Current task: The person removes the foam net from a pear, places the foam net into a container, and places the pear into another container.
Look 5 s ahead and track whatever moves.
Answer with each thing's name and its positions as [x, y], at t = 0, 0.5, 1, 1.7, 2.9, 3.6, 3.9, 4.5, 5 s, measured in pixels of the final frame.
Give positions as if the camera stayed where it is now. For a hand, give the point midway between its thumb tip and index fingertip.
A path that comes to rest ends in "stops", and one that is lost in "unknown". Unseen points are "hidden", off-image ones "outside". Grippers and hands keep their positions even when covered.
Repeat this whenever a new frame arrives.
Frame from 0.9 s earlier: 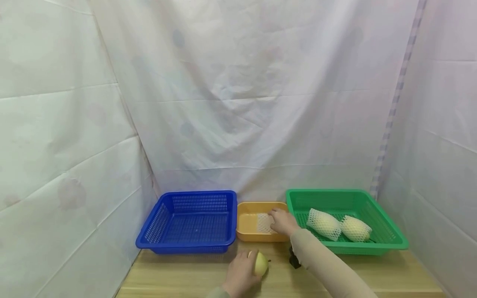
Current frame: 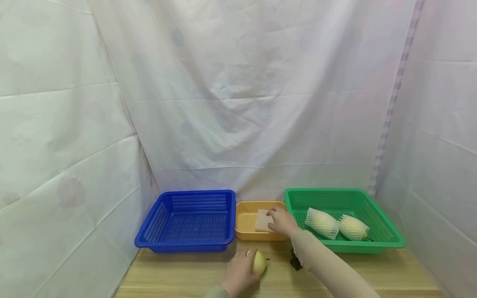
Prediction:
bare yellow pear: [258, 262] [257, 263] [258, 263] [258, 264] [260, 261] [258, 252] [258, 248] [255, 241] [251, 230]
left hand: [257, 265] [257, 265] [257, 267] [257, 268] [259, 263] [257, 254] [257, 251] [255, 243] [250, 231]
right hand: [268, 222] [280, 227] [296, 237] [300, 246] [300, 245] stops

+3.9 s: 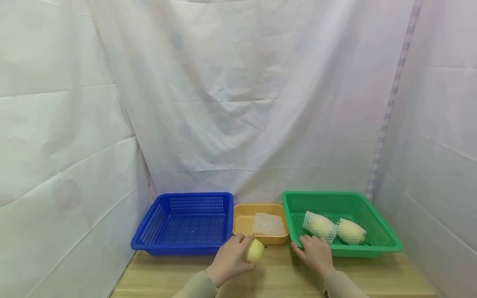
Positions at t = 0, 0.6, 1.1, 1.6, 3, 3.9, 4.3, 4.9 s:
bare yellow pear: [254, 251] [252, 244] [247, 233] [238, 228] [216, 214] [212, 211] [214, 214] [211, 209]
left hand: [253, 254] [251, 246] [247, 234] [238, 230] [216, 215] [212, 213] [214, 215] [212, 210]

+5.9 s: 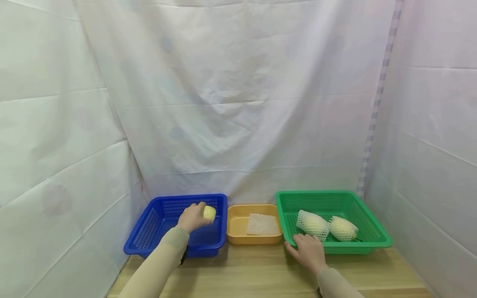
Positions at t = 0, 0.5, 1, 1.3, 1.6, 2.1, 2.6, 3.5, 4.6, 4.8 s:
bare yellow pear: [208, 214] [208, 218] [206, 224] [206, 225] [209, 228] [210, 230] [209, 232] stops
left hand: [208, 215] [208, 220] [206, 225] [207, 227] [208, 230] [210, 232] [209, 234] [208, 236] stops

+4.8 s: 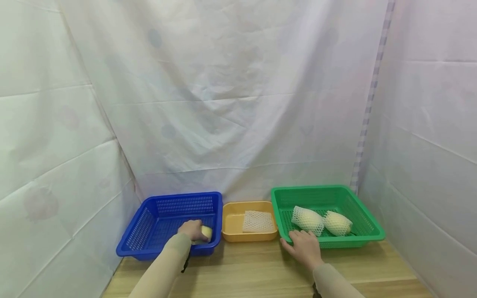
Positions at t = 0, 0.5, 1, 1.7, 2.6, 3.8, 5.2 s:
left hand: [204, 238] [203, 238] [202, 238] [201, 238] [200, 239] [196, 235] [216, 242]

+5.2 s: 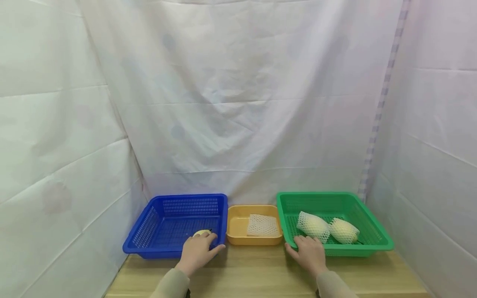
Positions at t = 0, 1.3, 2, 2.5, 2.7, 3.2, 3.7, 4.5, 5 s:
right hand: [292, 246] [292, 248] [290, 248] [294, 239] [299, 228] [309, 216] [308, 216] [309, 219] [309, 222]

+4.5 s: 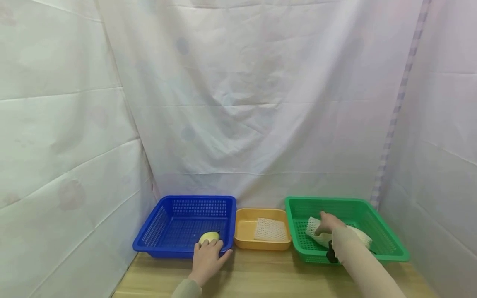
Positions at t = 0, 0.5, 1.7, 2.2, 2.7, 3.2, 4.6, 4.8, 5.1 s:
right hand: [319, 225] [318, 227] [319, 235] [321, 237] [322, 234] [323, 232] [323, 227] stops

